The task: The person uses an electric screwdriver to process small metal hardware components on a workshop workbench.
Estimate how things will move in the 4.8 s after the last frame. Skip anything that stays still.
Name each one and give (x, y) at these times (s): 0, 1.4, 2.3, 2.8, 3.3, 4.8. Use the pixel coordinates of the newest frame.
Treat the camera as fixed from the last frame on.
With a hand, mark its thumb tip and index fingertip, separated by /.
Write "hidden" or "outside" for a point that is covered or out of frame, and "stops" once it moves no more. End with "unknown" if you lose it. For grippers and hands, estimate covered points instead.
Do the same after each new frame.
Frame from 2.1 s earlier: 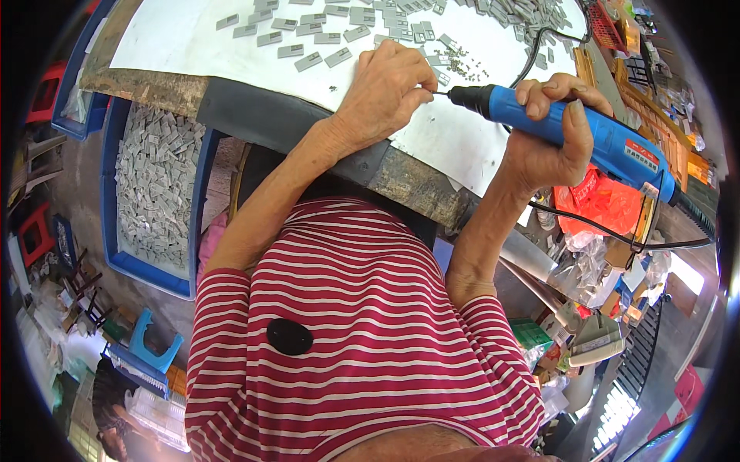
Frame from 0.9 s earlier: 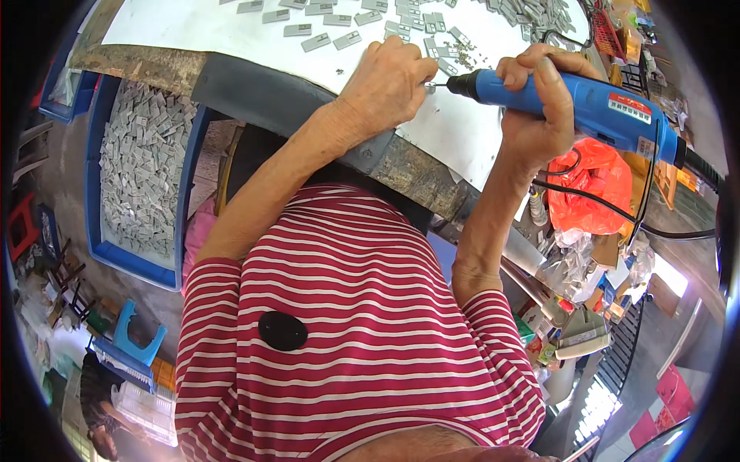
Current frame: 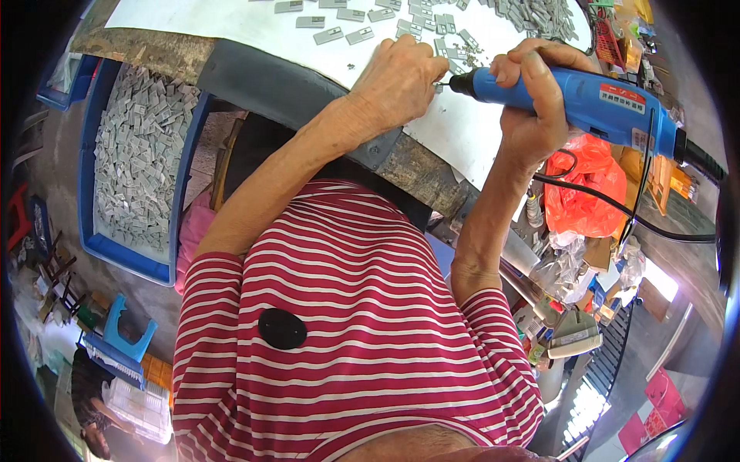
blue electric screwdriver: (580, 100) (580, 83) (607, 148) (601, 138) (595, 129) (589, 158)
small gray metal plate: (437, 88) (441, 89) (433, 88) (428, 89) (195, 88) hidden
left hand: (430, 82)/(435, 75) (427, 83)/(430, 78) (429, 90)/(429, 80) (425, 95)/(432, 85) (191, 96)/(187, 82) (444, 93)/(441, 81)
right hand: (531, 60)/(548, 45) (503, 47)/(526, 36) (585, 112)/(605, 104) (577, 96)/(595, 95) (574, 90)/(585, 86) (585, 139)/(606, 119)

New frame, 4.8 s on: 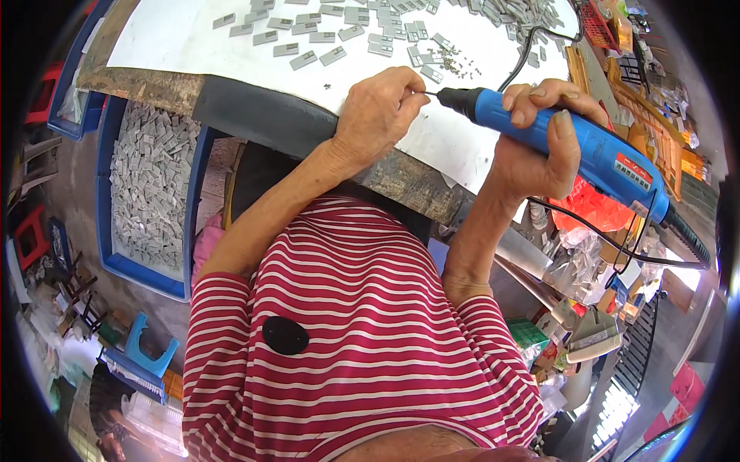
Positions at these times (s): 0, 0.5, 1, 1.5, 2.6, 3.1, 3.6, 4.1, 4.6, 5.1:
blue electric screwdriver: (569, 141) (574, 141) (574, 138) (574, 136) (571, 132) (570, 131) (570, 132) (573, 135) (585, 149) (589, 164)
small gray metal plate: (431, 74) (431, 74) (431, 74) (431, 74) (431, 74) (431, 74) (431, 74) (431, 74) (431, 74) (412, 85)
left hand: (422, 100)/(419, 88) (419, 96)/(416, 90) (420, 95)/(417, 90) (420, 98)/(421, 93) (419, 101)/(421, 95) (419, 102)/(421, 95) (420, 102)/(421, 96) (420, 105)/(421, 96) (423, 96)/(426, 85) (434, 76)/(438, 68)
right hand: (561, 121)/(581, 95) (571, 124)/(594, 99) (572, 121)/(595, 98) (570, 120)/(592, 96) (565, 125)/(578, 88) (563, 121)/(578, 93) (564, 119)/(578, 91) (567, 121)/(578, 93) (581, 135)/(600, 109) (586, 149)/(607, 126)

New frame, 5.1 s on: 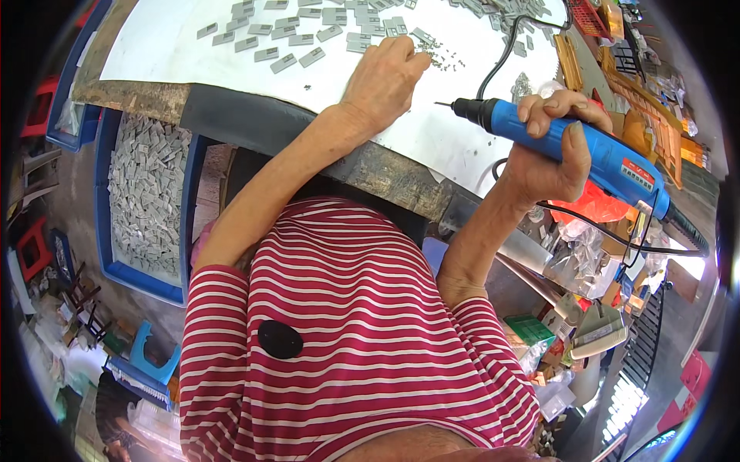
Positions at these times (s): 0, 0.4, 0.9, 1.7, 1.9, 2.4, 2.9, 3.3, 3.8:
blue electric screwdriver: (578, 147) (560, 115) (516, 74) (501, 64) (500, 64) (491, 60) (479, 41) (469, 33) (461, 38)
small gray metal plate: (395, 81) (380, 91) stops
left hand: (417, 71)/(421, 63) (376, 89)/(380, 80) (374, 97)/(375, 79) stops
right hand: (574, 131)/(594, 105) (549, 100)/(565, 74) (484, 52)/(504, 25) (464, 42)/(482, 17) (462, 42)/(482, 16) (452, 39)/(473, 12) (421, 37)/(432, 4) (411, 30)/(423, 1) (384, 39)/(411, 6)

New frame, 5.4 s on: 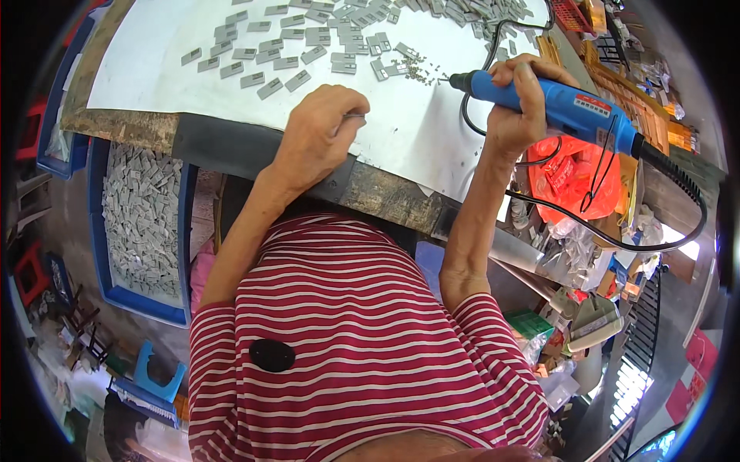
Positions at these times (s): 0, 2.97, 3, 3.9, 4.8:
blue electric screwdriver: (555, 105) (547, 130) (547, 130) (545, 129) (496, 99)
small gray metal plate: (379, 69) hidden hidden (377, 83) (367, 114)
left hand: (355, 121)/(361, 112) (375, 89)/(382, 73) (373, 84)/(382, 68) (369, 76)/(379, 64) (358, 112)/(362, 102)
right hand: (521, 68)/(538, 60) (542, 112)/(558, 87) (543, 112)/(559, 87) (537, 112)/(551, 90) (452, 73)/(480, 45)

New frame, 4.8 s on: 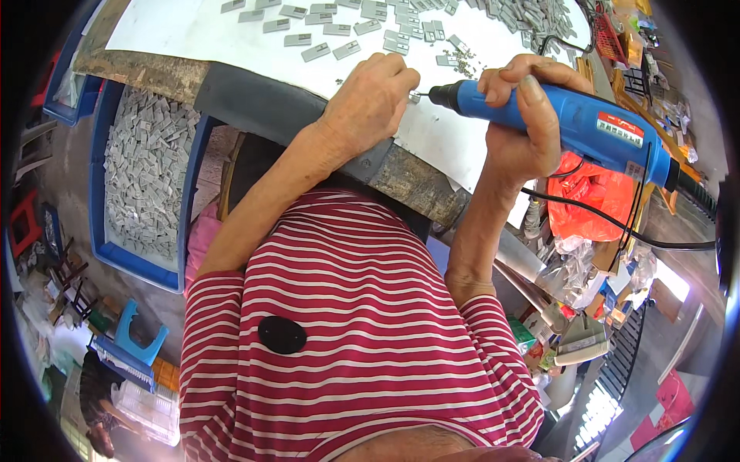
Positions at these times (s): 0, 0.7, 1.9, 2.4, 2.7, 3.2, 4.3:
blue electric screwdriver: (561, 118) (552, 105) (544, 91) (548, 133) (601, 189) (596, 144) (582, 147)
left hand: (403, 94)/(410, 85) (407, 93)/(411, 88) (405, 94)/(402, 86) (409, 97)/(406, 89) (409, 98)/(409, 88) (403, 100)/(412, 90) (202, 102)/(201, 85)
right hand: (528, 82)/(556, 63) (509, 70)/(534, 53) (465, 62)/(494, 48) (475, 105)/(503, 77) (587, 170)/(620, 150) (578, 101)/(589, 102) (580, 122)/(587, 105)

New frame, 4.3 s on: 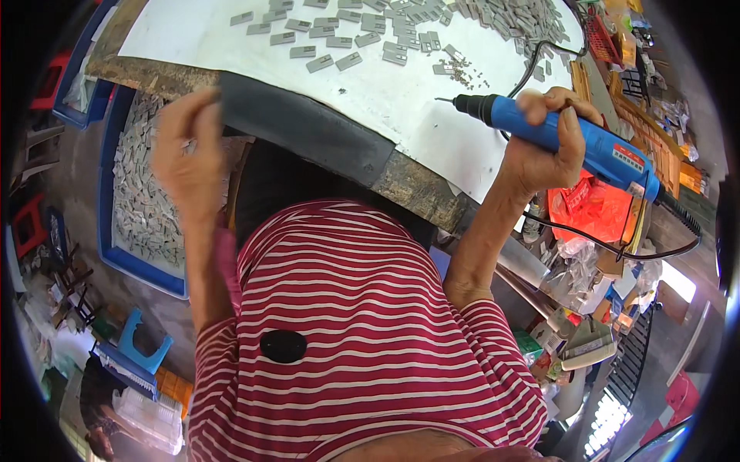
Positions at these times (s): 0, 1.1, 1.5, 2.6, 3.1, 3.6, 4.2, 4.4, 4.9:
blue electric screwdriver: (575, 141) (565, 136) (565, 136) (575, 147) (574, 150) (572, 139) (538, 87) (535, 83) (526, 76)
small gray metal plate: (394, 59) (394, 59) (394, 59) hidden hidden (399, 86) (403, 100) stops
left hand: (211, 109)/(210, 93) (419, 111)/(414, 101) (418, 110)/(412, 102) (395, 71)/(405, 59) (391, 68)/(400, 60) (390, 83)/(394, 76) (397, 98)/(397, 90) unknown
right hand: (570, 117)/(576, 100) (566, 120)/(580, 98) (565, 119)/(577, 97) (569, 127)/(585, 105) (568, 129)/(581, 110) (561, 115)/(575, 95) (501, 53)/(518, 38) (492, 46)/(511, 34) (489, 42)/(495, 31)

